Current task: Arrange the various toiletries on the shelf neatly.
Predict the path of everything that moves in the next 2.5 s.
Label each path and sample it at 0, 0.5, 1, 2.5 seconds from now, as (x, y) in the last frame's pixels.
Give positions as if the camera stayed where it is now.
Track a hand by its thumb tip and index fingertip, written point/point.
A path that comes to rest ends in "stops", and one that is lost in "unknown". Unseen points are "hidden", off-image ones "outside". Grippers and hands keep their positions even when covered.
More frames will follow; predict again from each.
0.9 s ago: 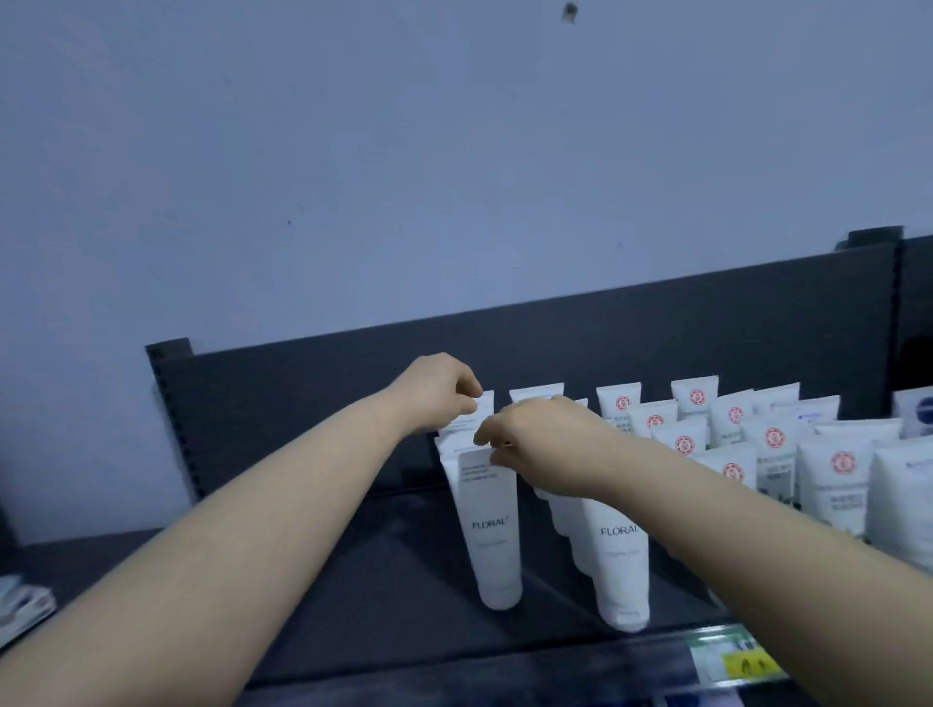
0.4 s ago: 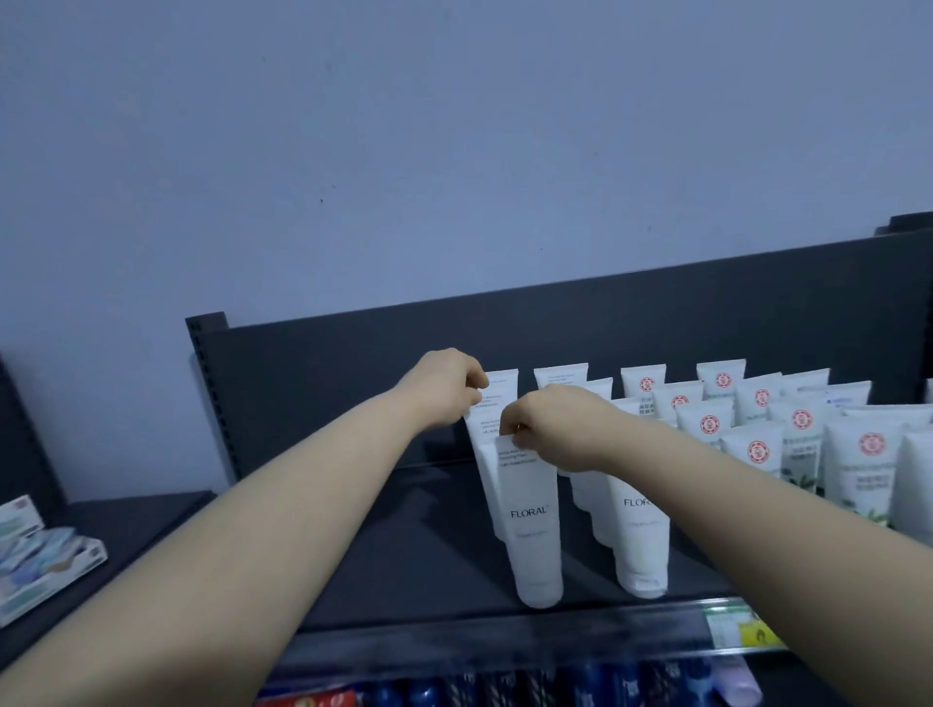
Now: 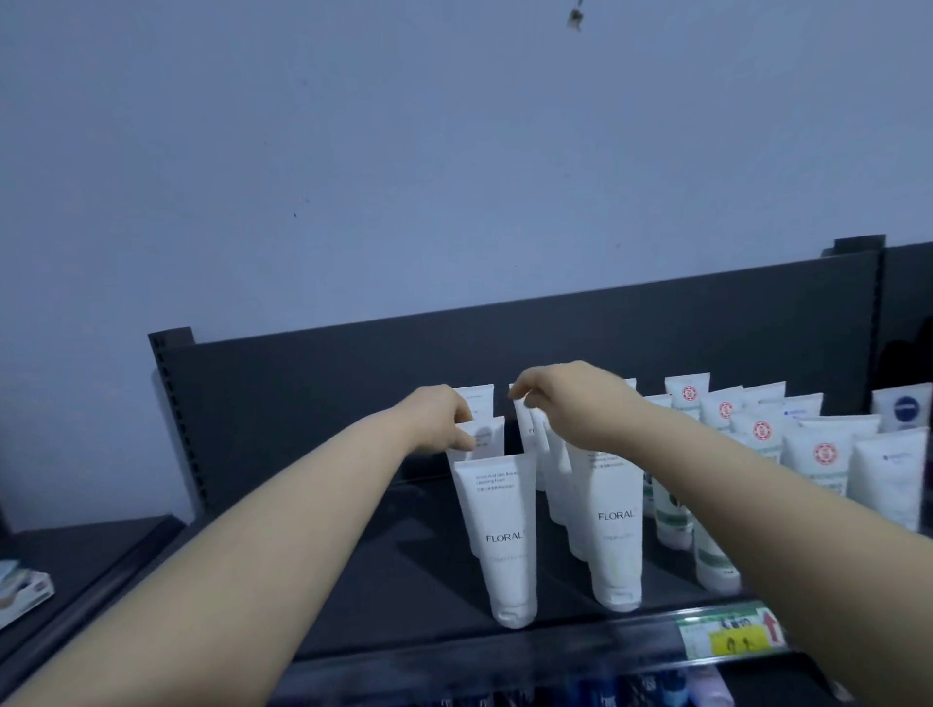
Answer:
white FLORAL tube: (475, 474) (486, 496) stops
left hand: (471, 445)/(466, 434) (481, 441)/(479, 440) (453, 409)/(462, 409) (478, 379)/(480, 367)
right hand: (544, 393)/(509, 389) (541, 401)/(518, 401) (566, 390)/(540, 386) (532, 385)/(527, 382)

